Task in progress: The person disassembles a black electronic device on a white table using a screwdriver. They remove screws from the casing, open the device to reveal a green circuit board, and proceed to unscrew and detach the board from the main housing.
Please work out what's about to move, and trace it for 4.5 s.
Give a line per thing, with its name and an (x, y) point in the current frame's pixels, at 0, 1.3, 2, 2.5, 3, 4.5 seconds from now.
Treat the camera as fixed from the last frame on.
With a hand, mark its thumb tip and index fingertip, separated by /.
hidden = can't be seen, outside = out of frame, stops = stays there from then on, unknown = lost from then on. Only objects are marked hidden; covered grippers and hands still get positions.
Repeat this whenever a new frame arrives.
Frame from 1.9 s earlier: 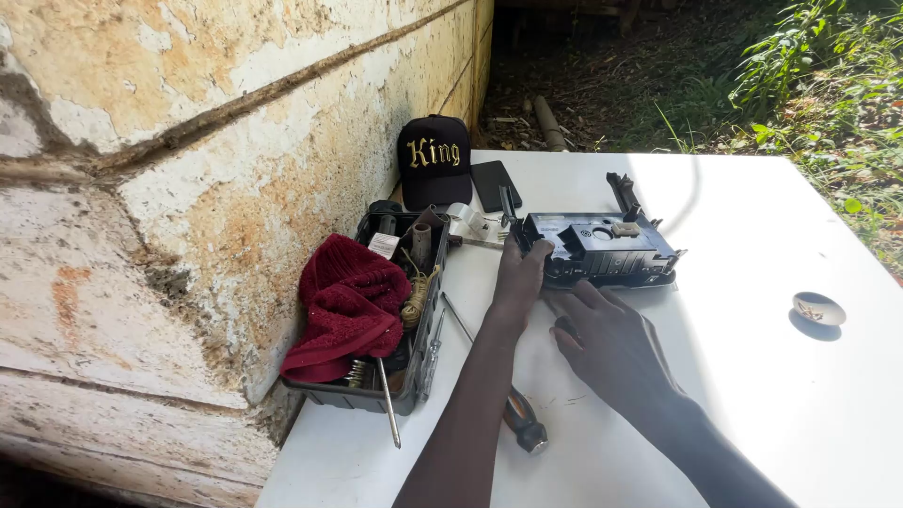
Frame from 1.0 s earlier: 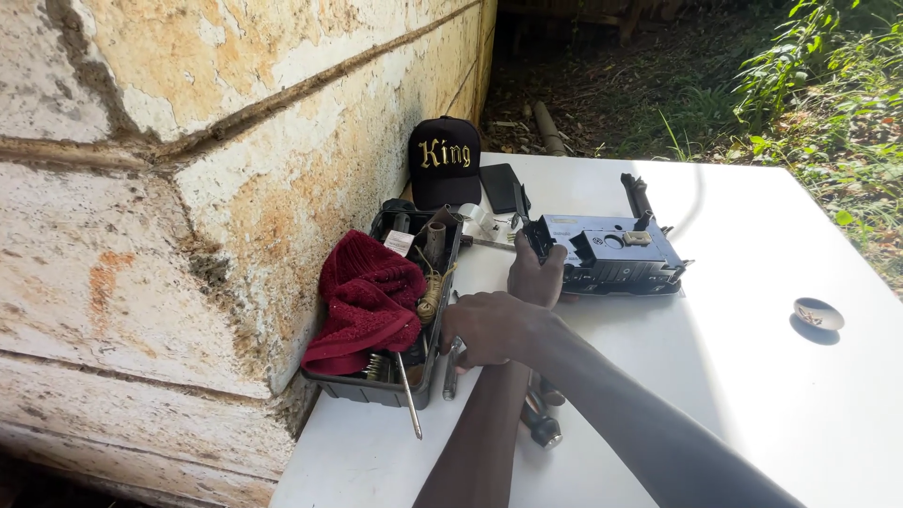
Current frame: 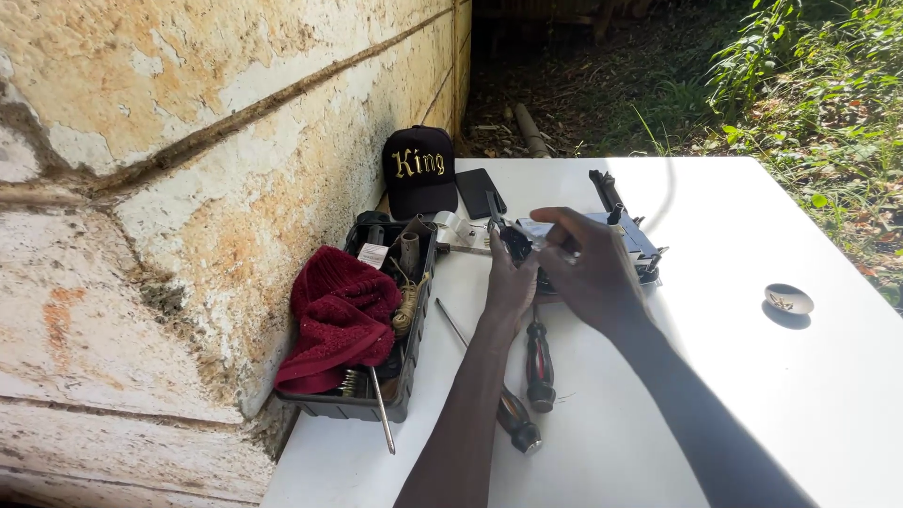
black electronic device: (610, 240) (591, 251) stops
small clear-handled screwdriver: (562, 253) (558, 289) (560, 288) (562, 281) (572, 262) (833, 273)
left hand: (539, 249)/(502, 225) (552, 251)/(507, 220) (554, 253)/(505, 224) (552, 246)/(509, 223) (547, 251)/(514, 220) (564, 254)/(512, 222)
right hand: (545, 256)/(529, 225) (569, 298)/(553, 309) (569, 295)/(563, 304) (570, 292)/(563, 302) (559, 281)/(564, 287) (807, 287)/(804, 289)

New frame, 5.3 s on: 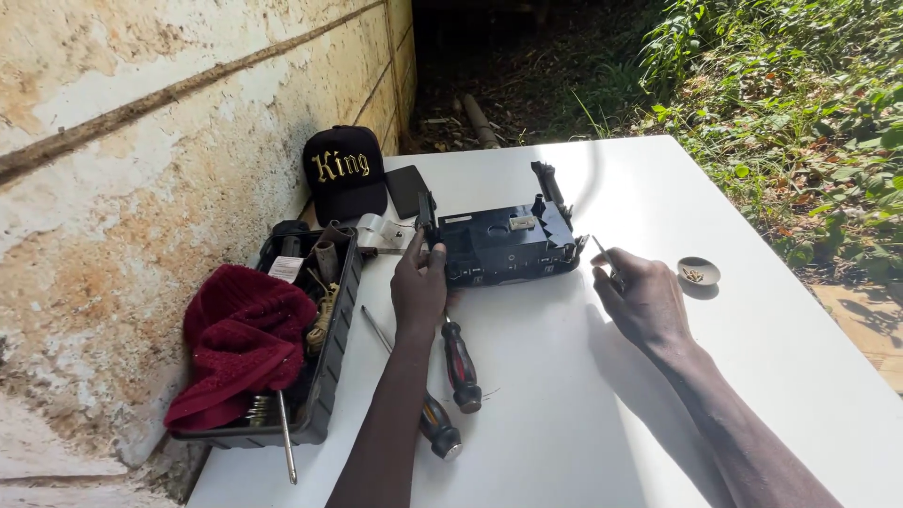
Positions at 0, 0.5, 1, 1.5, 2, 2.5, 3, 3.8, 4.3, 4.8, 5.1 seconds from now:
black electronic device: (504, 243) (506, 246) (522, 251) (514, 253) (524, 247) (521, 246) (526, 240) stops
small clear-handled screwdriver: (608, 262) (599, 266) (613, 260) (698, 231) (628, 238) (596, 259) (569, 277) stops
left hand: (437, 246)/(419, 229) (431, 250)/(413, 239) (504, 256)/(481, 209) (491, 291)/(506, 228) (484, 254)/(473, 231) (475, 252)/(464, 227) (547, 269)/(540, 203) (542, 267)/(542, 212) stops
right hand: (599, 272)/(594, 263) (592, 278)/(587, 265) (609, 270)/(599, 261) (693, 225)/(677, 228) (624, 245)/(614, 250) (603, 247)/(595, 235) (580, 294)/(580, 286) (579, 281)/(578, 291) stops

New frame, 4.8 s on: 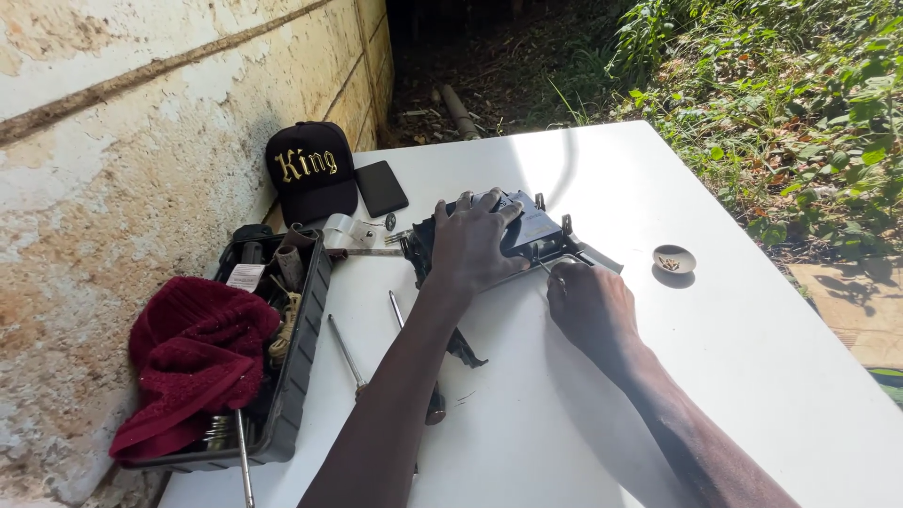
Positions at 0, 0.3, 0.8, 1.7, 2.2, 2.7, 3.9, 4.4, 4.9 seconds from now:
small clear-handled screwdriver: (546, 270) (547, 269) (548, 265) (551, 270) (549, 268) (549, 268) (511, 311) (441, 411) (417, 405)
red and black screwdriver: (436, 405) (436, 405) (436, 405) (436, 405) (436, 405) (436, 405) (436, 405) (436, 405) (419, 373)
left hand: (520, 265)/(521, 212) (522, 265)/(519, 209) (524, 263)/(488, 191) (521, 261)/(492, 192) (522, 261)/(494, 191) (522, 264)/(496, 192) (526, 267)/(498, 186) stops
right hand: (559, 279)/(558, 292) (559, 276)/(554, 289) (567, 279)/(562, 292) (564, 279)/(565, 298) (564, 270)/(566, 299) (565, 273)/(566, 299) (497, 322)/(499, 318) (438, 446)/(413, 397) (435, 424)/(430, 391)

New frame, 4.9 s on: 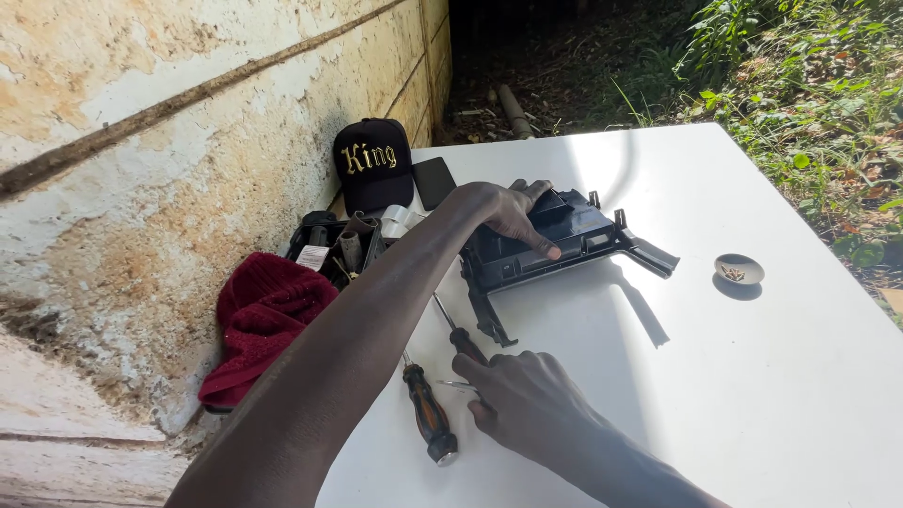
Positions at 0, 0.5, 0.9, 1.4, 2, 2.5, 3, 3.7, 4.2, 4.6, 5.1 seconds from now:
small clear-handled screwdriver: (460, 385) (792, 213) (669, 102) (626, 138) (649, 129) (637, 136) (632, 140) (631, 180) (618, 172) (588, 185) (636, 154)
red and black screwdriver: (467, 347) (651, 234) (629, 175) (604, 205) (620, 200) (609, 199) (607, 203) (616, 203) (617, 219) (588, 196) (626, 197)
left hand: (558, 257)/(547, 178) (563, 267)/(564, 185) (583, 267)/(582, 198) (585, 268)/(579, 195) (587, 266)/(579, 196) (587, 264)/(575, 194) (588, 264)/(575, 195) (588, 269)/(582, 198) (587, 269)/(582, 198) (587, 269)/(579, 203) (583, 268)/(619, 231)
right hand: (477, 404)/(473, 373) (686, 211)/(692, 201) (628, 136)/(660, 139) (600, 165)/(624, 169) (610, 159)/(645, 163) (599, 169)/(636, 173) (599, 169)/(630, 172) (617, 193)/(609, 186) (611, 183)/(638, 174) (586, 212)/(581, 192) (631, 188)/(629, 163)

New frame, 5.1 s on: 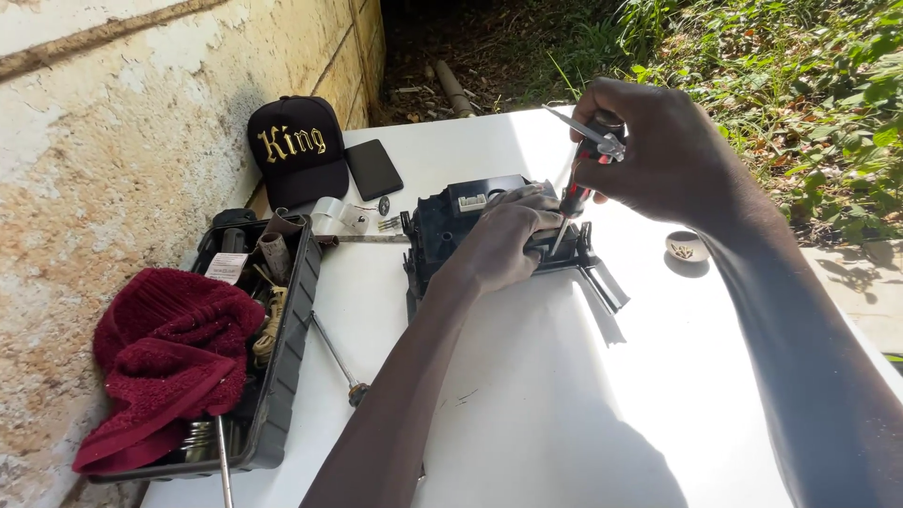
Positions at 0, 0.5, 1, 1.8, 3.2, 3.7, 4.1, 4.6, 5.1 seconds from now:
small clear-handled screwdriver: (590, 135) (571, 151) (563, 169) (565, 161) (578, 156) (582, 137) (584, 138) (588, 153) (578, 164)
red and black screwdriver: (580, 185) (564, 188) (563, 204) (560, 198) (567, 200) (571, 190) stops
left hand: (535, 259)/(570, 217) (529, 250)/(571, 250) (570, 238)/(559, 260) (555, 242)/(570, 250) (562, 240)/(562, 255) (564, 237)/(566, 252) (565, 236)/(562, 255) (563, 241)/(569, 243) (569, 242)/(570, 245)
right hand: (585, 174)/(583, 146) (571, 184)/(563, 162) (561, 187)/(563, 170) (563, 181)/(561, 167) (552, 178)/(568, 137) (543, 157)/(576, 129) (548, 159)/(562, 119) (573, 169)/(562, 165) (586, 182)/(561, 162)

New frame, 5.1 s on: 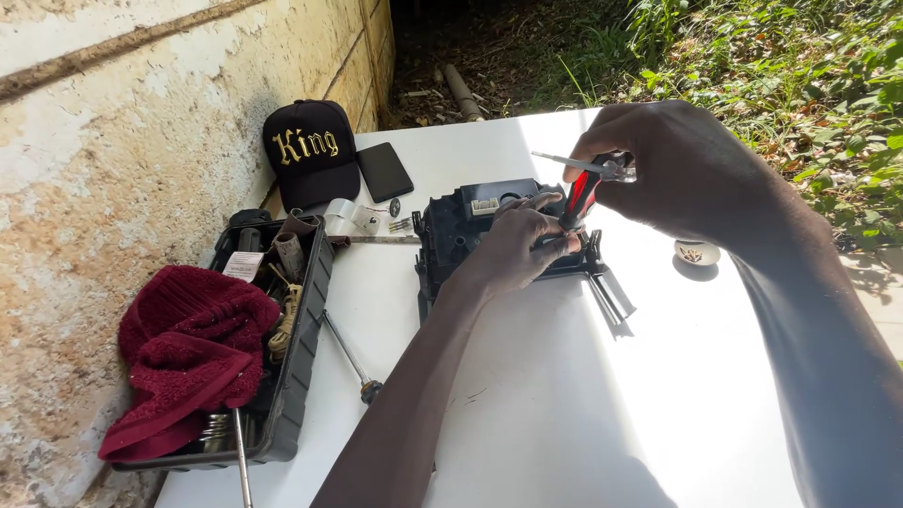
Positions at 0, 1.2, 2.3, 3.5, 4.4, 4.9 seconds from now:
black electronic device: (488, 230) (486, 230) (481, 230) (509, 232) (525, 229) (513, 229)
small clear-handled screwdriver: (590, 168) (604, 147) (621, 139) (583, 416) (566, 278) (568, 269)
red and black screwdriver: (581, 193) (579, 189) (584, 180) (518, 400) (449, 375) (449, 375)
left hand: (579, 245)/(580, 248) (579, 242)/(586, 239) (573, 253)/(574, 244) (539, 253)/(559, 226) (534, 262)/(526, 187) (532, 267)/(506, 185)
right hand: (597, 186)/(573, 167) (588, 162)/(588, 165) (602, 168)/(594, 157) (551, 439)/(564, 434) (576, 293)/(573, 284) (581, 287)/(572, 274)

